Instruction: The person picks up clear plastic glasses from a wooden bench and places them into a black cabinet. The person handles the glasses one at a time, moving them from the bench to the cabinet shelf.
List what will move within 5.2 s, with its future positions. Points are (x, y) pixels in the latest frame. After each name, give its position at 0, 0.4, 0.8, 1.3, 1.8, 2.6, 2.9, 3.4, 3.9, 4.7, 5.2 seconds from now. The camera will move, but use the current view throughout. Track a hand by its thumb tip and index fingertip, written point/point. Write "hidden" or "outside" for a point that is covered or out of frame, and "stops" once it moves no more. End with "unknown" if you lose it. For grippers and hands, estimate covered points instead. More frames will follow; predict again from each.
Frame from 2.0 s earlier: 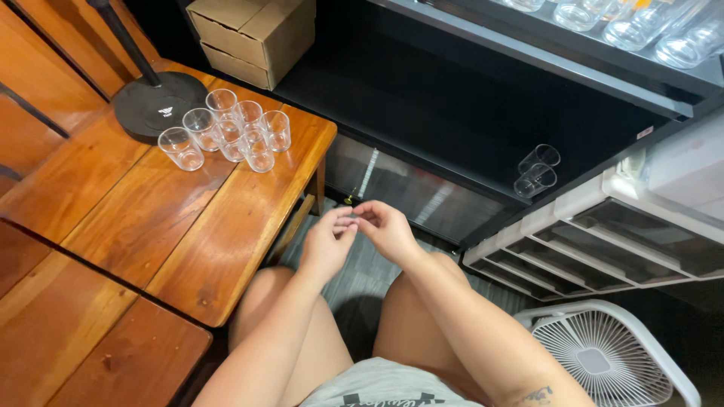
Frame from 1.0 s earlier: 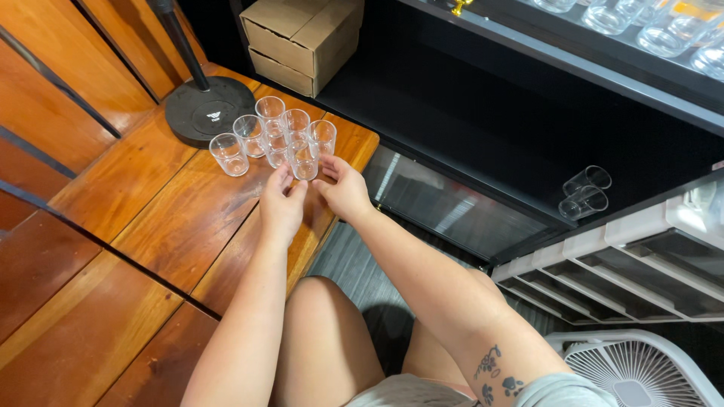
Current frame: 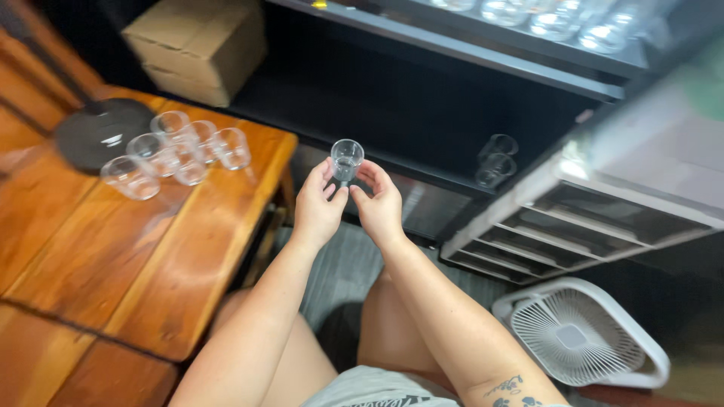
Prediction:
small clear plastic glass: (346, 161) (422, 155) (459, 151) (469, 143) (475, 142) stops
left hand: (347, 189)/(329, 161) (419, 178)/(410, 150) (455, 166)/(450, 145) (465, 152)/(464, 138) (472, 152)/(470, 141) (471, 156)/(461, 138) (457, 166)/(451, 150) (404, 191)/(401, 179) (350, 243)/(340, 226) (339, 258)/(332, 247) (339, 262)/(334, 249)
right hand: (351, 187)/(361, 159) (422, 183)/(438, 158) (447, 175)/(474, 154) (455, 157)/(481, 153) (462, 148)/(483, 147) (465, 155)/(486, 150) (453, 171)/(472, 165) (400, 198)/(410, 174) (346, 247)/(341, 220) (339, 261)/(330, 243) (342, 255)/(333, 245)

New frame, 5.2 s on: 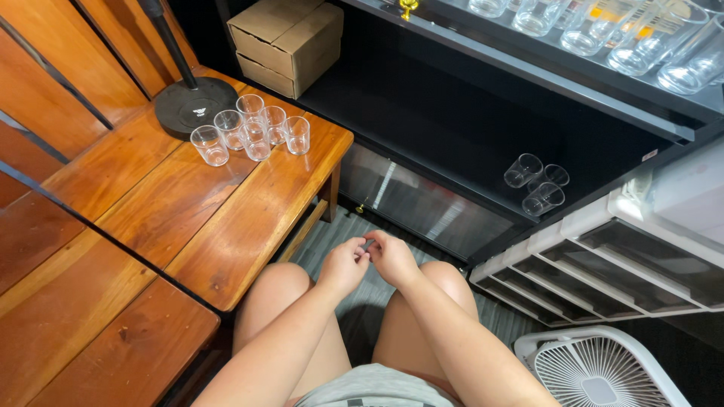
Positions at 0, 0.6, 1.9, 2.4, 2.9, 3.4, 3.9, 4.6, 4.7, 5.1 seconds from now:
left hand: (367, 256)/(364, 244) (366, 247)/(366, 244) (365, 250)/(365, 246) (364, 249)/(365, 245) (364, 250)/(364, 246) (361, 236)/(361, 230) (315, 174)/(307, 159) (306, 163)/(283, 136) (309, 161)/(284, 134) (316, 162)/(291, 135)
right hand: (371, 251)/(364, 240) (368, 244)/(366, 239) (368, 246)/(367, 242) (368, 246)/(367, 240) (368, 247)/(367, 241) (366, 230)/(363, 225) (333, 166)/(333, 159) (312, 149)/(313, 120) (314, 151)/(311, 120) (319, 154)/(315, 123)

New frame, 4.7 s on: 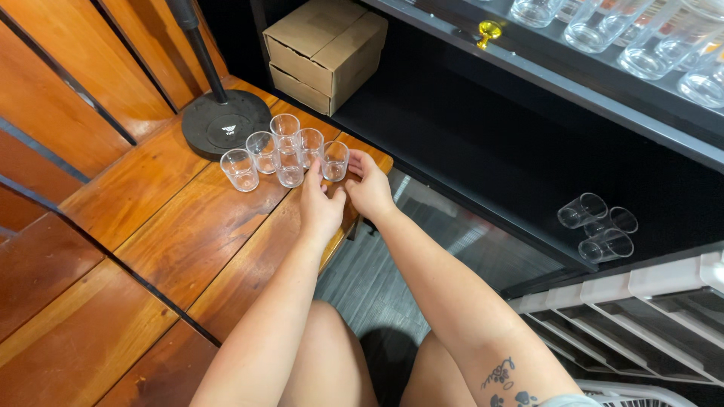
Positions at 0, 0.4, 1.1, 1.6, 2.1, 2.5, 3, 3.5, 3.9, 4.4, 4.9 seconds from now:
small clear plastic glass: (334, 161) (340, 165) (464, 203) (549, 231) (575, 235) (583, 236) (583, 234) (586, 231) (582, 228) stops
left hand: (342, 192)/(316, 161) (350, 194)/(323, 162) (463, 232)/(448, 192) (548, 258)/(537, 219) (582, 259)/(574, 226) (587, 259)/(580, 225) (588, 258)/(574, 228) (594, 255)/(580, 221) (584, 254)/(568, 220) (521, 250)/(506, 225) (443, 288)/(422, 253)
right hand: (349, 182)/(347, 148) (354, 186)/(352, 152) (468, 232)/(483, 200) (541, 264)/(569, 233) (557, 262)/(596, 243) (568, 256)/(603, 243) (570, 251)/(600, 248) (578, 247)/(600, 245) (577, 250)/(594, 247) (507, 253)/(518, 232) (419, 285)/(425, 259)

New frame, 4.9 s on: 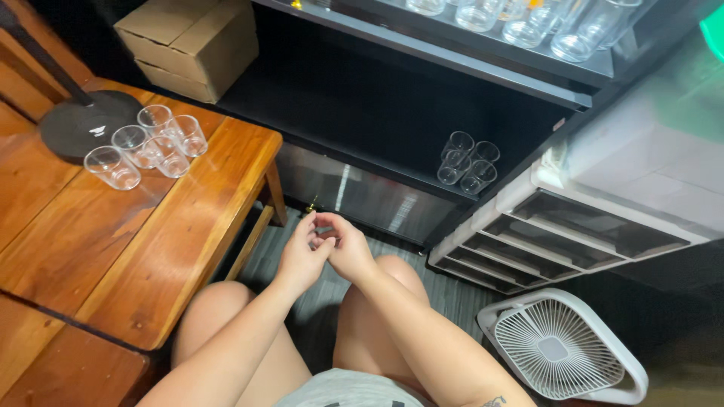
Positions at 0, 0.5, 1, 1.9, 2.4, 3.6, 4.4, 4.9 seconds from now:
left hand: (333, 240)/(314, 213) (318, 253)/(297, 225) (319, 252)/(305, 233) (316, 254)/(310, 243) (315, 256)/(310, 246) (316, 257)/(310, 247) (294, 236)/(289, 221) (217, 193)/(210, 181)
right hand: (310, 242)/(314, 217) (299, 261)/(298, 229) (308, 257)/(304, 238) (316, 256)/(309, 252) (318, 257)/(310, 254) (318, 258)/(311, 254) (288, 231)/(287, 223) (213, 195)/(213, 186)

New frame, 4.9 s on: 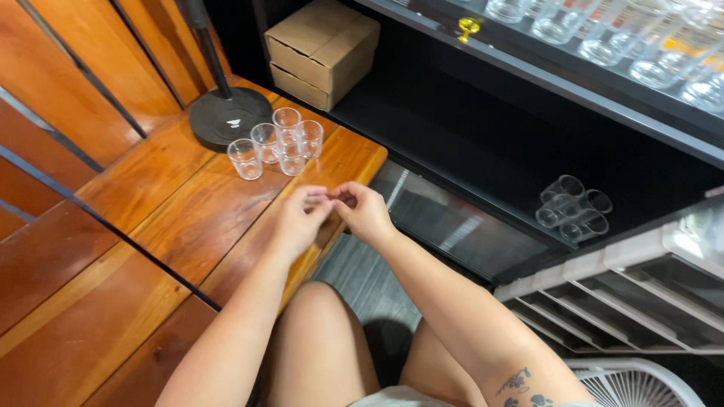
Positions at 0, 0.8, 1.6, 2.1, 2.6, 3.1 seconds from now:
small clear plastic glass: (291, 155) (289, 153) (345, 164) (454, 174) (524, 178) (546, 177)
left hand: (332, 202)/(325, 190) (292, 182)/(274, 155) (346, 192)/(330, 160) (453, 197)/(441, 166) (519, 196)/(513, 170) (540, 192)/(533, 170)
right hand: (331, 204)/(332, 195) (300, 178)/(305, 150) (352, 190)/(360, 161) (453, 200)/(469, 174) (509, 197)/(536, 181) (525, 186)/(558, 180)

